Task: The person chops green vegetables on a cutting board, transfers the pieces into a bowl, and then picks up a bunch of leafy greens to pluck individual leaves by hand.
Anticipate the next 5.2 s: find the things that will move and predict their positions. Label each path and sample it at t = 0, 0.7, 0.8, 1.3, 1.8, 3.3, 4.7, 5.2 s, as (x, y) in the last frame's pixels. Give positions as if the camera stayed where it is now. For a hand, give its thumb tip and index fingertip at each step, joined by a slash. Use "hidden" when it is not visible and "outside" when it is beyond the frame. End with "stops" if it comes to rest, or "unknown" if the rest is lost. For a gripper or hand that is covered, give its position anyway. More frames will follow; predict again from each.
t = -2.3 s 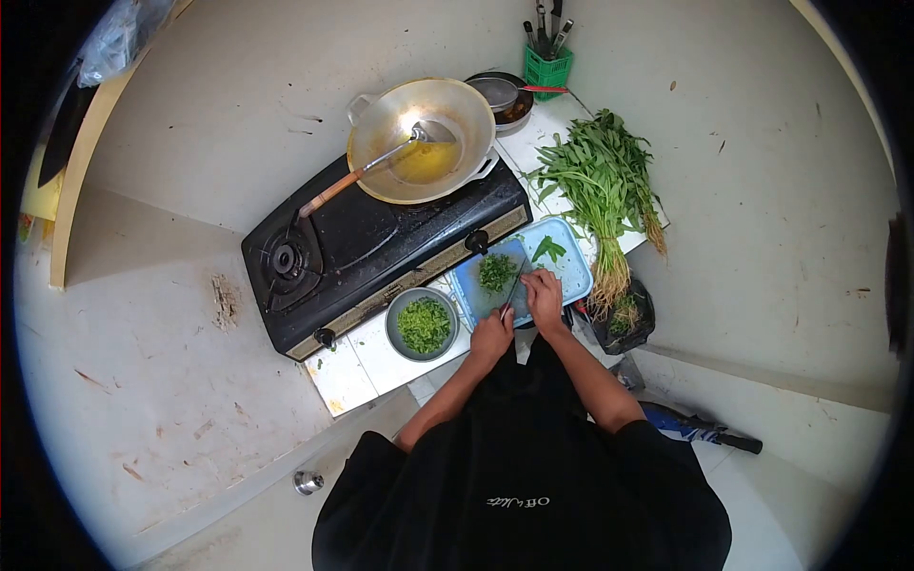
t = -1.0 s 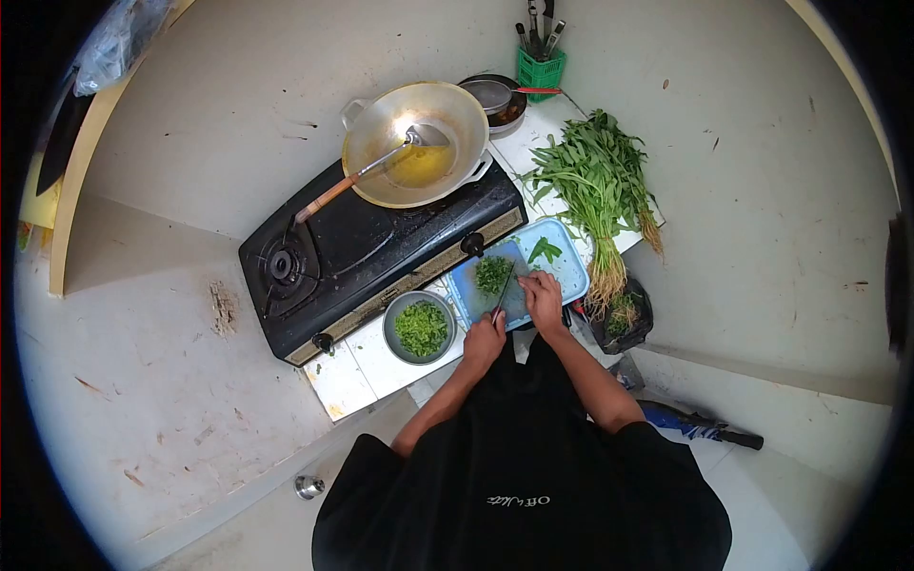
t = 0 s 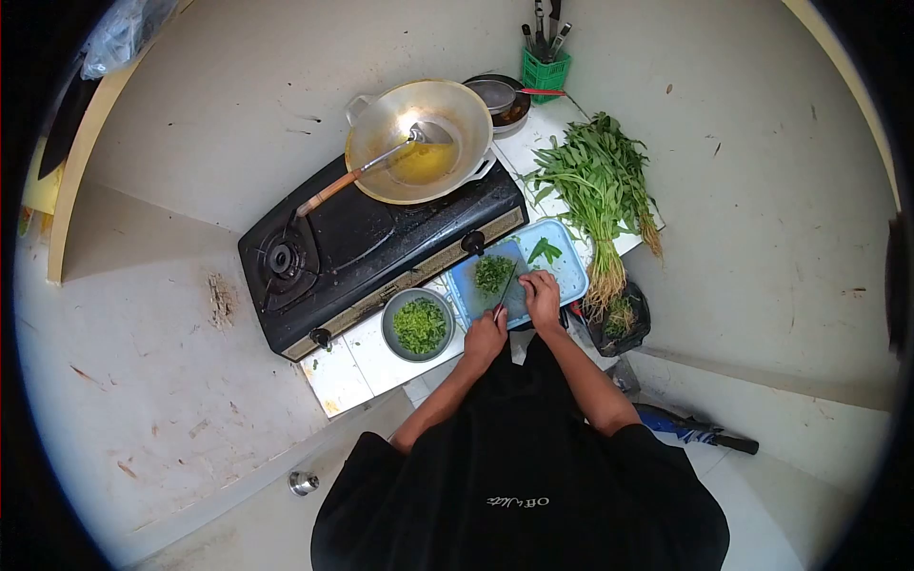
right hand: (525, 278)/(524, 275) (526, 280)/(522, 275) (527, 281)/(523, 276) (527, 280)/(525, 276) (527, 281)/(523, 276) (522, 299)/(524, 277) (525, 298)/(524, 280) (505, 285)/(507, 281)

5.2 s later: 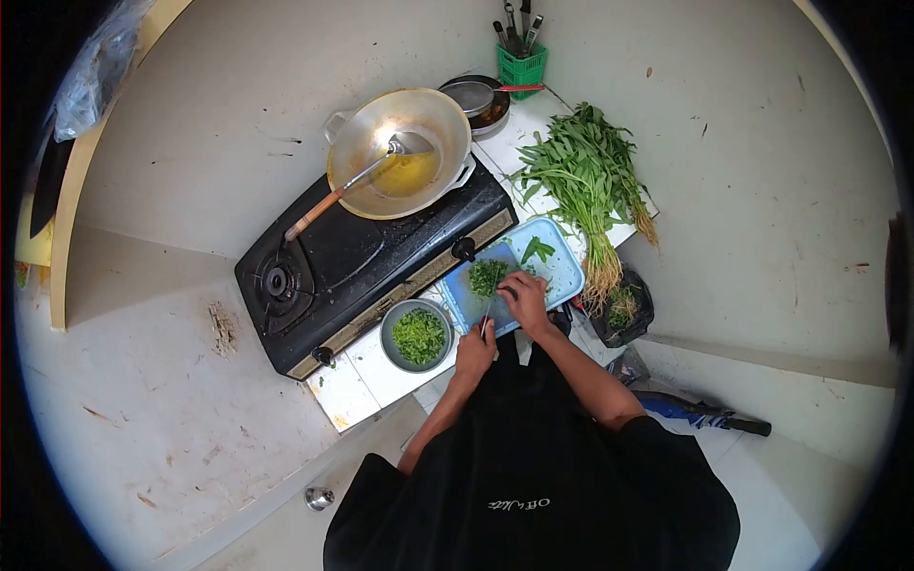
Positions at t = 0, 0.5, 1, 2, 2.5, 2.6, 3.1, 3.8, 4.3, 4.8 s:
few loose green leaves: (537, 250) (534, 248) (535, 249) (545, 259) (540, 265) (541, 265) (535, 266) (540, 265) (544, 269) (517, 287)
right hand: (500, 288)/(501, 284) (546, 243)/(545, 233) (546, 244)/(546, 233) (559, 263)/(559, 253) (558, 273)/(548, 255) (558, 270)/(550, 249) (547, 259)/(528, 248) (553, 266)/(550, 258) (552, 269)/(550, 264) (527, 291)/(523, 283)

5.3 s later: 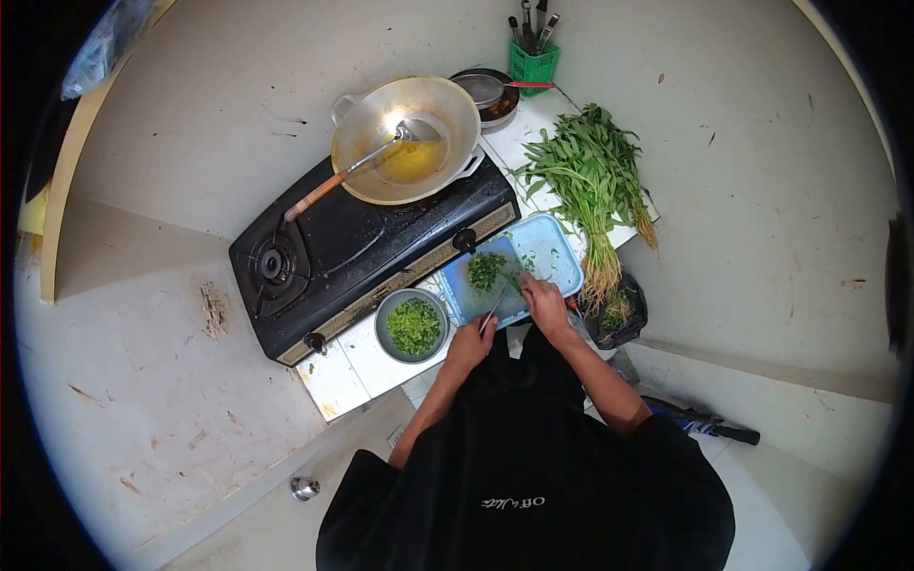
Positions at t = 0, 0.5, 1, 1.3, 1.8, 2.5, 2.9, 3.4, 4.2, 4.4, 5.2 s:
right hand: (525, 289)/(523, 272) (527, 294)/(527, 270) (528, 289)/(532, 275) (529, 287)/(529, 285) (528, 301)/(523, 292) (525, 290)/(525, 286) (523, 304)/(521, 295) (524, 289)/(524, 285) (518, 295)/(519, 291) (518, 294)/(518, 291) (516, 278)/(507, 276)

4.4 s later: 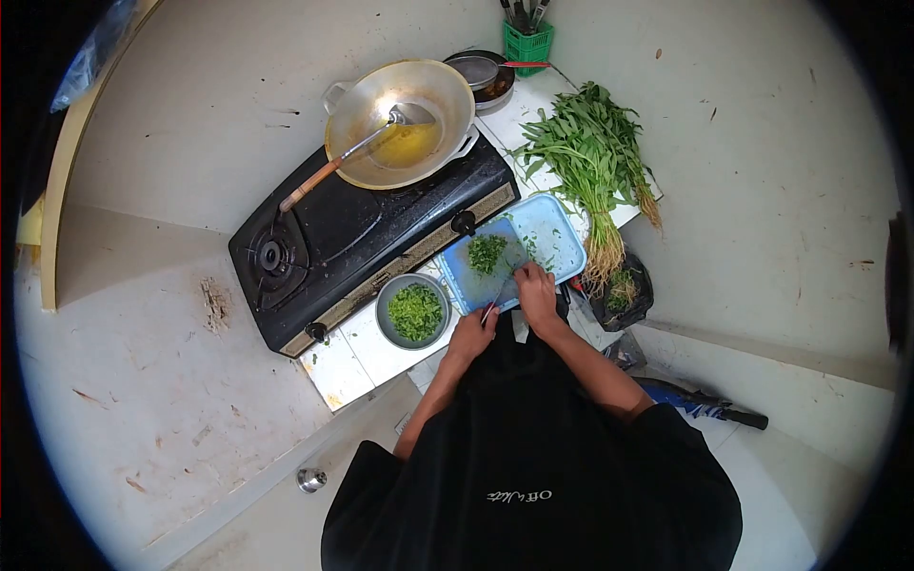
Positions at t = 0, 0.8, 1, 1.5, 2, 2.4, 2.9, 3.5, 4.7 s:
few loose green leaves: (514, 270) (516, 269) (517, 267) (524, 253) (527, 265) (529, 269) (516, 269) stops
right hand: (520, 276)/(520, 273) (517, 259)/(508, 257) (516, 257)/(510, 254) (517, 249)/(518, 240) (529, 266)/(526, 255) (532, 270)/(529, 260) (519, 267)/(516, 258) (522, 270)/(521, 264) (523, 275)/(516, 261)

